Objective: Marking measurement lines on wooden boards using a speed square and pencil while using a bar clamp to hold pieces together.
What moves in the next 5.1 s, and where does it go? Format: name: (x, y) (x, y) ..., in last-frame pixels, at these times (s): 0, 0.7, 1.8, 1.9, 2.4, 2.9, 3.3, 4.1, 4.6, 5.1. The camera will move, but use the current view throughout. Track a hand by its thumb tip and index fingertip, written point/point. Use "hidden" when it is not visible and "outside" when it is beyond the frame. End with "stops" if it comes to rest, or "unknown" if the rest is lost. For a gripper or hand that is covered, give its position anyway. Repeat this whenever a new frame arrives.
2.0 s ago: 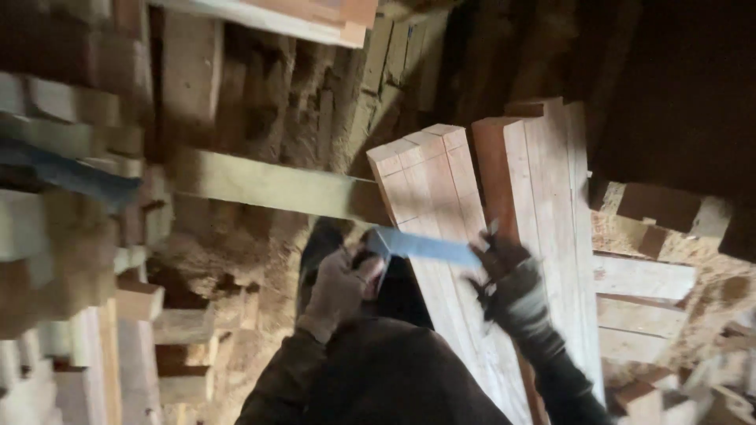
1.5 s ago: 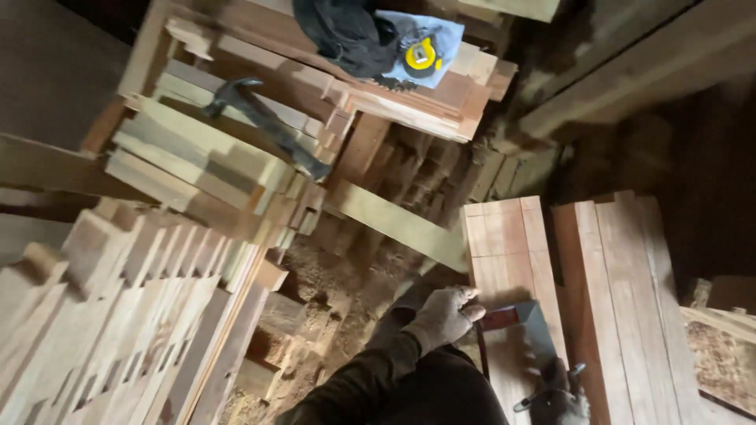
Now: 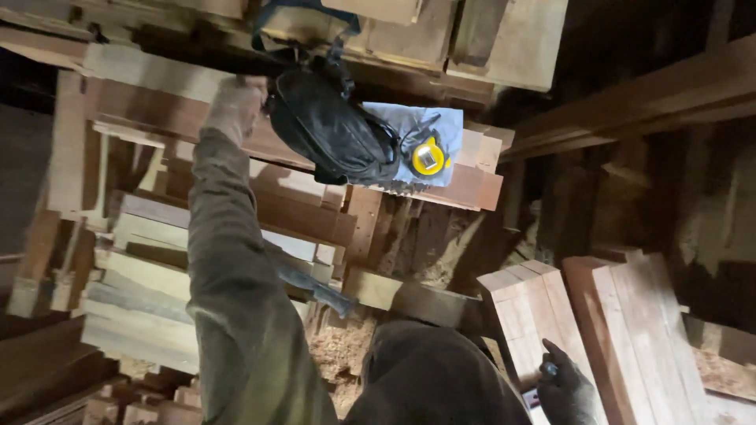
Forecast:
black zippered waist bag: (328, 128) (341, 127) (334, 133) (330, 128) (319, 115) (341, 119) (342, 108) (360, 117) (337, 119) (337, 113)
slim dark pen with blue-grey end: (548, 369) (501, 335) (368, 215) (371, 199) (386, 103) (412, 130) (405, 176) (385, 194) (377, 139) (374, 138)
left hand: (258, 98)/(269, 93) (294, 95)/(284, 94) (283, 92)/(285, 94) (277, 97)/(283, 94) (287, 141)/(284, 122) (363, 169)/(346, 150) (392, 166)/(384, 160) (321, 57)/(312, 61) (318, 138)/(292, 93) (329, 146)/(335, 131)
right hand: (552, 374)/(544, 343) (502, 343)/(498, 310) (375, 231)/(380, 163) (351, 201)/(355, 133) (339, 131)/(340, 122) (399, 139)/(406, 128) (402, 183)/(403, 161) (392, 194)/(389, 194) (372, 136)/(379, 120) (373, 134)/(385, 124)

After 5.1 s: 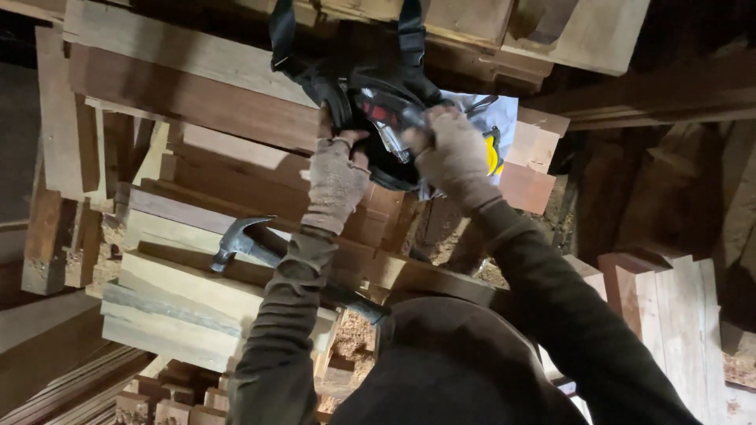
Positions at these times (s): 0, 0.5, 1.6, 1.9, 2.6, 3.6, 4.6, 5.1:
black zippered waist bag: (372, 112) (381, 122) (378, 128) (381, 133) (384, 147) (349, 138) (347, 136) (343, 138)
slim dark pen with blue-grey end: (413, 142) hidden (425, 129) (434, 180) (425, 179) (374, 200) (373, 168) (347, 123)
left hand: (360, 149)/(367, 131) (380, 153)/(383, 138) (392, 152)/(389, 151) (382, 174)/(329, 154) (397, 184)/(390, 180) (359, 182)/(367, 178) (381, 191)/(359, 190) (384, 192)/(355, 189)
right hand: (413, 138)/(426, 125) (434, 120)/(440, 111) (431, 141)/(440, 143) (442, 170)/(431, 153) (416, 198)/(420, 189) (375, 185)/(382, 180) (377, 183)/(386, 176) (359, 144)/(361, 145)

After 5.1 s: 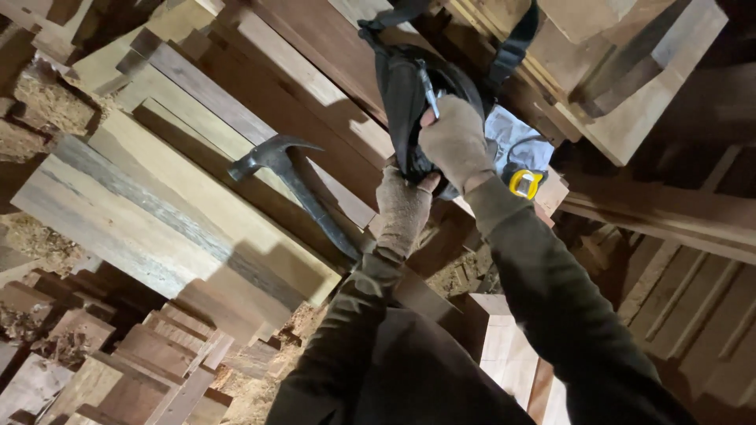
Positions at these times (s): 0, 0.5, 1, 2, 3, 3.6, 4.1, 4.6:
black zippered waist bag: (419, 106) (427, 107) (419, 108) (430, 110) (435, 109) (443, 109) (448, 119) (446, 128)
slim dark pen with blue-grey end: (430, 94) (435, 118) (425, 93) (425, 140) (429, 136) (435, 136) hidden hidden
white marker with red label: hidden hidden hidden hidden hidden hidden (444, 150) (488, 93)
left hand: (434, 173)/(401, 160) (433, 166)/(403, 145) (414, 159)/(409, 159) (408, 156)/(404, 147) (409, 141)/(404, 136) (417, 130)/(421, 103) (416, 114)/(415, 105) (426, 110)/(428, 110)
right hand: (432, 118)/(430, 121) (436, 139)/(428, 140) (424, 115)/(433, 105) (431, 160)/(444, 153) (436, 168)/(454, 149) (440, 165)/(448, 151) (453, 186)/(458, 175) (480, 158)/(476, 144)

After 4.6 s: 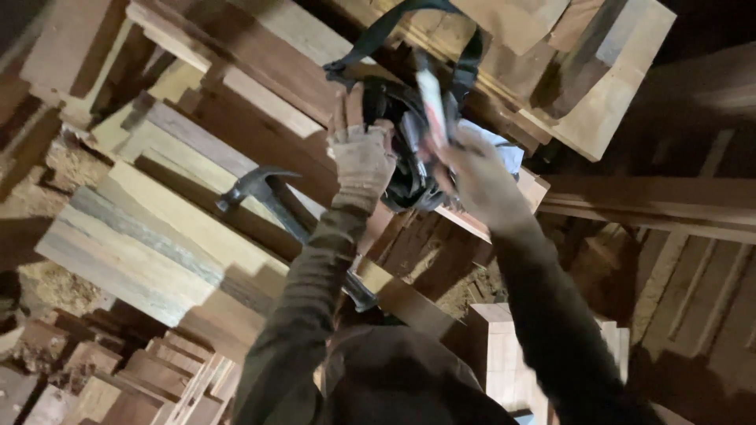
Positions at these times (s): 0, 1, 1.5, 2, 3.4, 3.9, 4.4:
black zippered waist bag: (404, 142) (412, 156) (413, 150) (377, 103) hidden hidden hidden
white marker with red label: (431, 106) (363, 78) (376, 90) (448, 195) outside outside outside
black marker cap: (421, 59) (329, 65) (340, 84) (438, 166) outside outside hidden
left hand: (383, 128)/(386, 128) (357, 119)/(358, 115) (360, 101)/(358, 100) (341, 88)/(334, 89) outside outside outside
right hand: (434, 164)/(431, 153) (379, 101)/(386, 92) (390, 106)/(405, 90) (461, 206)/(457, 211) outside outside outside

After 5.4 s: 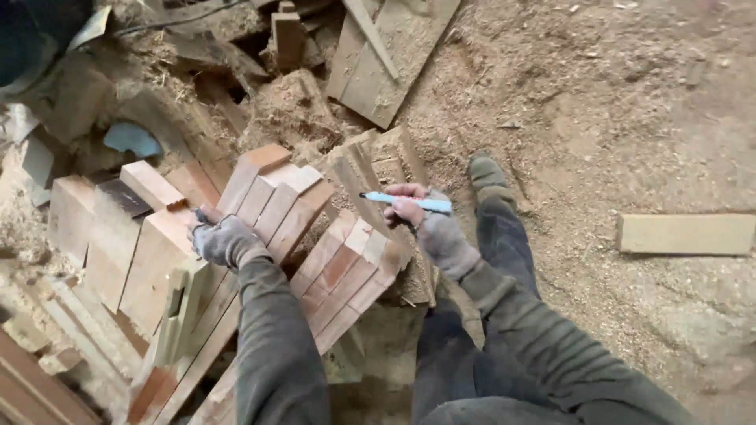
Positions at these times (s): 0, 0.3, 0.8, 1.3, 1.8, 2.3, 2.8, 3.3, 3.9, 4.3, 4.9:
slim dark pen with blue-grey end: (202, 218) (207, 221) (205, 215) (205, 210) (203, 210) (204, 210) (201, 209) (197, 213) (191, 219) (190, 213) (331, 394)
white marker with red label: (409, 202) (336, 139) (318, 139) (325, 136) (346, 148) (369, 165) (381, 195) (408, 208) (422, 227) (424, 230) (427, 365)
left hand: (196, 215)/(201, 220) (203, 204)/(209, 218) (204, 200)/(207, 213) (204, 195)/(204, 208) (203, 194)/(203, 206) (205, 192)/(205, 205) (202, 193)/(205, 208) (200, 196)/(200, 213) (197, 201)/(182, 220) (196, 197)/(180, 214) (301, 365)/(310, 356)
right hand: (393, 203)/(386, 192) (322, 134)/(320, 135) (297, 138)/(295, 138) (309, 136)/(305, 141) (331, 149)/(329, 154) (346, 171)/(343, 177) (366, 197)/(363, 200) (391, 209)/(387, 212) (407, 224)/(402, 230) (412, 229)/(409, 233) (417, 381)/(407, 357)

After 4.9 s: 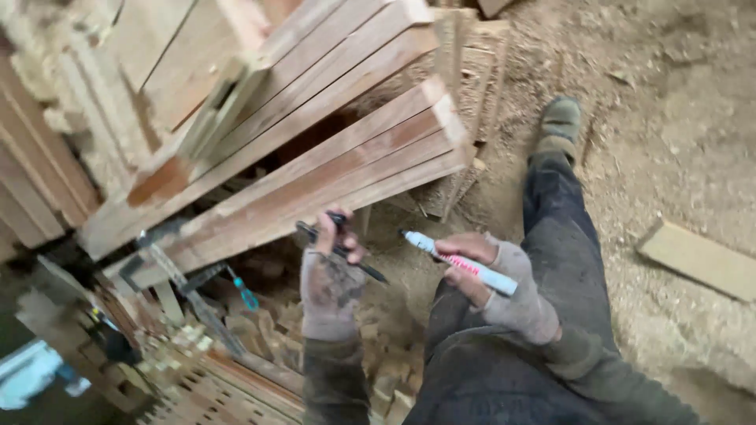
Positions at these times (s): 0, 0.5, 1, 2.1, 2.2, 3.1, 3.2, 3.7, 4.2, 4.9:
black zippered waist bag: hidden hidden hidden hidden (84, 389) (79, 374) (78, 374) (73, 373) (79, 371) (83, 357)
slim dark pen with blue-grey end: (343, 251) outside outside (156, 362) (144, 354) (124, 359) (122, 359) (106, 348) (110, 352) (122, 352)
white marker with red label: (461, 263) outside outside (147, 349) (134, 344) (87, 343) (87, 346) (103, 342) (113, 344) hidden
black marker cap: (337, 220) outside outside (136, 342) (124, 338) (87, 342) (87, 345) (103, 345) (113, 350) hidden
left hand: (324, 212)/(334, 209) outside/(291, 421) outside (153, 363)/(160, 360) (143, 356)/(149, 353) (115, 342)/(117, 341) (114, 342)/(116, 341) (107, 352)/(109, 352) (110, 353)/(113, 355) (122, 347)/(122, 354)
right hand: (444, 272)/(442, 248) outside outside (155, 360)/(162, 356) (143, 355)/(151, 355) (85, 349)/(94, 342) (85, 350)/(91, 345) (101, 341)/(103, 339) (112, 343)/(115, 340) (117, 345)/(113, 345)

